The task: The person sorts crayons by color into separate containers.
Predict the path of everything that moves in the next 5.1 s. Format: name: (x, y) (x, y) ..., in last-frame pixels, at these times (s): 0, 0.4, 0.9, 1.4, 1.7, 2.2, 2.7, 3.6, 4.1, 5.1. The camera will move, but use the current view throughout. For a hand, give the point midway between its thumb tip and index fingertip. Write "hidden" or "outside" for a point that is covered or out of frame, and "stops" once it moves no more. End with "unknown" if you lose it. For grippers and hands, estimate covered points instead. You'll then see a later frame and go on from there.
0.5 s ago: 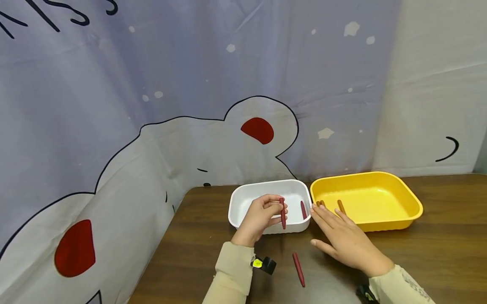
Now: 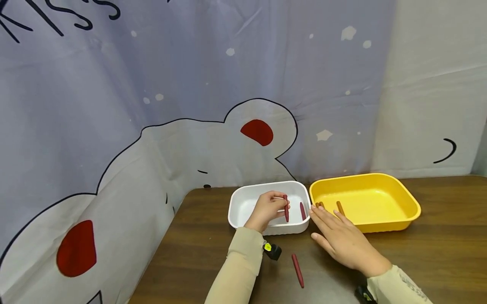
dark red crayon: (298, 270) (298, 270) (298, 270) (298, 270) (298, 270) (298, 270) (298, 270) (298, 271) (295, 271) (291, 258)
left hand: (284, 199) (290, 200) (282, 205) (280, 198) (278, 201) (277, 218) (286, 234) (293, 258) (290, 259) (288, 258)

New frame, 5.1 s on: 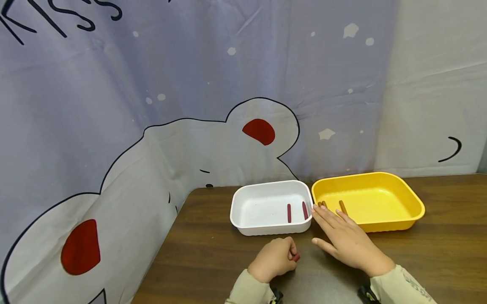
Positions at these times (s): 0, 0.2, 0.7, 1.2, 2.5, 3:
dark red crayon: (294, 258) (294, 258) (284, 247) (286, 239) (271, 207) hidden
left hand: (290, 257) (290, 258) (286, 243) (287, 230) (270, 200) unknown

